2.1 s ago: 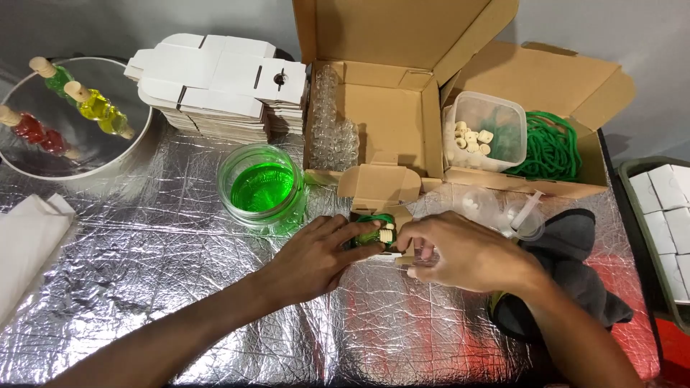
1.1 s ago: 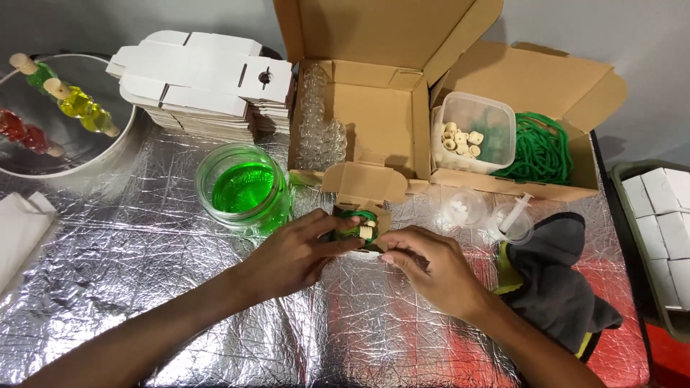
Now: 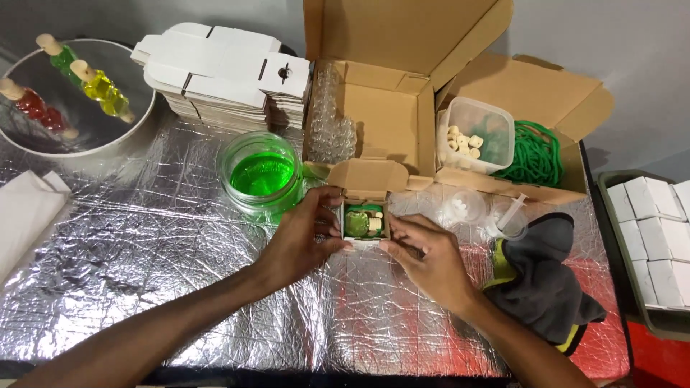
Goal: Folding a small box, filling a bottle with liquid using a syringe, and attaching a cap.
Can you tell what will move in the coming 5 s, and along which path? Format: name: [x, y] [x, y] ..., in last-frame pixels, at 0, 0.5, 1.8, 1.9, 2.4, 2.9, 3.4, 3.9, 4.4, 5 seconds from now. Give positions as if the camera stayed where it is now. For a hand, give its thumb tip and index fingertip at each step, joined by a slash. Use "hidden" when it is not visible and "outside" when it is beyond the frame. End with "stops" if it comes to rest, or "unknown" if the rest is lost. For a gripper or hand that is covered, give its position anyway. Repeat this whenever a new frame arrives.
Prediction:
left hand: [347, 244]/[338, 190] [343, 243]/[337, 200] [347, 247]/[356, 197] [348, 246]/[357, 199] [349, 249]/[361, 214] [347, 246]/[357, 201] [347, 246]/[356, 206] [344, 253]/[345, 196] [347, 251]/[351, 184] [342, 247]/[351, 197]
right hand: [384, 247]/[388, 219] [399, 239]/[390, 213] [406, 205]/[404, 187] [408, 209]/[405, 197] [413, 200]/[401, 214] [413, 205]/[400, 215] [410, 216]/[399, 219] [403, 214]/[382, 201] [398, 221]/[376, 209] [406, 239]/[395, 223]

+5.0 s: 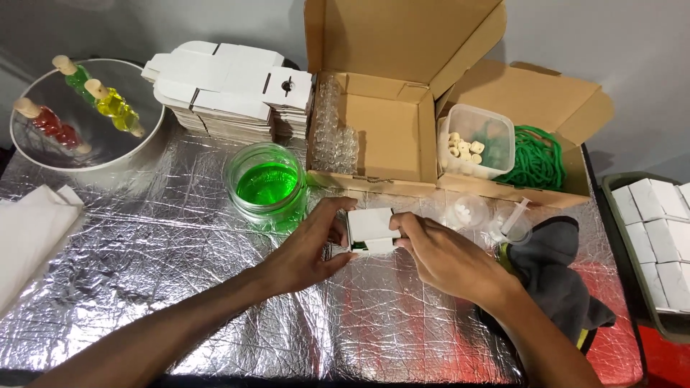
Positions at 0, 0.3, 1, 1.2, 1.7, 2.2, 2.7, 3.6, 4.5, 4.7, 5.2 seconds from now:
small white cardboard box: [372, 231] [373, 228] [371, 232] [373, 233] [373, 233] [373, 232] [375, 233] [371, 252] [375, 241] [377, 243] [368, 230]
left hand: [345, 255]/[354, 205] [345, 253]/[349, 208] [348, 258]/[360, 227] [348, 256]/[360, 229] [347, 256]/[358, 234] [349, 255]/[356, 240] [350, 254]/[352, 246] [353, 277]/[360, 207] [363, 254]/[351, 263] [359, 253]/[347, 267] [359, 258]/[354, 205]
right hand: [408, 246]/[397, 231] [416, 249]/[398, 224] [391, 254]/[385, 234] [395, 256]/[385, 236] [396, 259]/[384, 241] [394, 255]/[388, 252] [396, 277]/[408, 281] [378, 290]/[380, 229] [387, 255]/[400, 233] [388, 260]/[395, 237] [395, 267]/[397, 238]

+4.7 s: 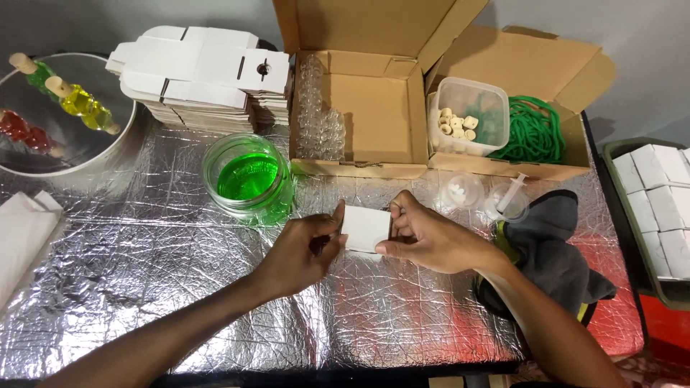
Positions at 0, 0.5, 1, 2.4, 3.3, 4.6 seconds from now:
small white cardboard box: [365, 230] [356, 217] [355, 216] [365, 233] [357, 238] [350, 256]
left hand: [347, 242]/[335, 256] [348, 246]/[339, 192] [344, 238]/[346, 235] [343, 267]/[332, 185] [336, 253]/[345, 190] [344, 236]/[358, 210]
right hand: [378, 247]/[385, 222] [386, 253]/[387, 223] [372, 248]/[365, 240] [359, 269]/[350, 213] [364, 244]/[361, 208] [362, 233]/[363, 235]

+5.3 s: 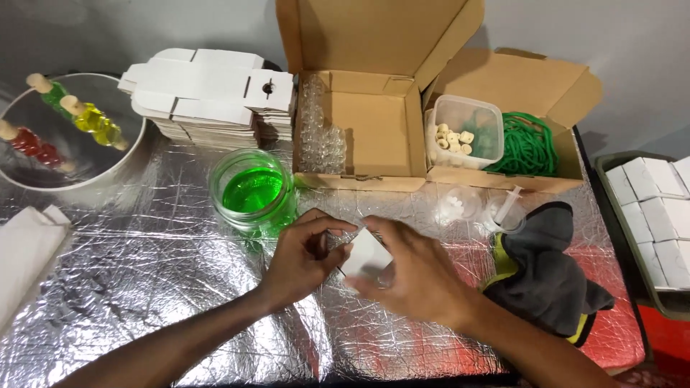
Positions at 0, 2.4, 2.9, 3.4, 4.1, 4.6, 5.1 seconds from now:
small white cardboard box: [367, 257] outside outside outside hidden hidden hidden
small wooden bottle cap: hidden hidden hidden hidden hidden [446, 120] [483, 108]
left hand: [347, 253]/[353, 235] [341, 266]/[347, 244] [339, 267]/[345, 244] [339, 266]/[345, 248] [336, 267]/[348, 253] stops
right hand: [352, 282]/[363, 221] outside outside outside [451, 144]/[440, 115] [452, 138]/[453, 135] [486, 97]/[465, 119]

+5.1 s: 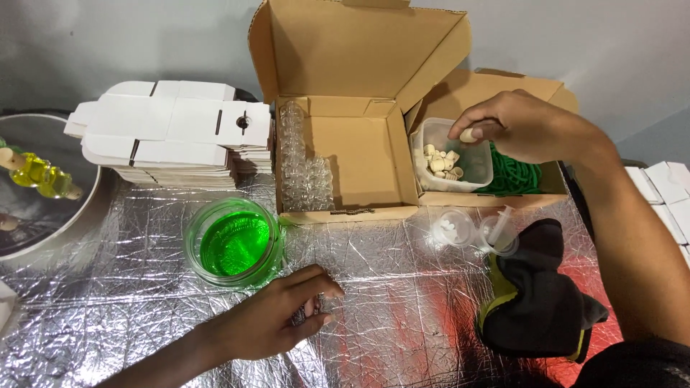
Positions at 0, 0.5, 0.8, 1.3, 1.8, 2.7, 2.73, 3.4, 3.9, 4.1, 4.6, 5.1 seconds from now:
small wooden bottle cap: [469, 135] [378, 265] [373, 257] [366, 246] [372, 241] [372, 241] [372, 241] [372, 241] [372, 241] [372, 241] [370, 242] [427, 198]
left hand: [328, 319]/[343, 299] [334, 315]/[344, 270] [331, 318]/[341, 262] [330, 319]/[339, 286] [332, 317]/[340, 285] [336, 314]/[342, 282] [336, 314]/[343, 281] [335, 314]/[343, 282] [333, 313]/[341, 283] [332, 314]/[341, 286] [331, 321]/[338, 306] [330, 321]/[337, 308]
right hand: [472, 124]/[451, 145] [393, 271]/[373, 277] [391, 263]/[352, 264] [388, 253]/[368, 246] [525, 212]/[482, 192] [440, 245]/[452, 246] [441, 245]/[452, 244] [533, 146]/[540, 138] [525, 147]/[545, 162] [529, 134]/[539, 147] [385, 247]/[368, 246] [434, 206]/[417, 203]

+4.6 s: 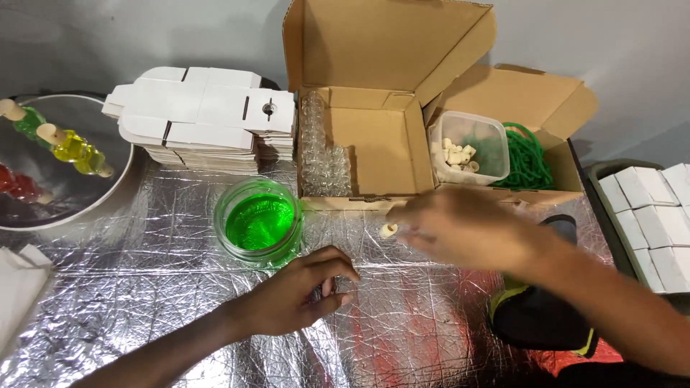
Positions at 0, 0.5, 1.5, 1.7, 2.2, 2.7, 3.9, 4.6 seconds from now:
small wooden bottle cap: [388, 230] [444, 189] hidden hidden hidden hidden hidden hidden
small empty clear glass bottle: hidden hidden hidden hidden [338, 151] [379, 163] [380, 247] [380, 247]
left hand: [350, 299]/[358, 286] [349, 300]/[357, 288] [338, 304]/[348, 290] [340, 303]/[350, 291] [343, 303]/[351, 288] [343, 303]/[352, 288] [346, 303]/[355, 287] [355, 302]/[374, 280]
right hand: [406, 230]/[389, 229] [454, 194]/[437, 192] [350, 174]/[360, 183] [355, 148]/[351, 152] [384, 140]/[330, 155] [416, 157]/[383, 148] [450, 221]/[417, 215] [558, 222]/[508, 212]

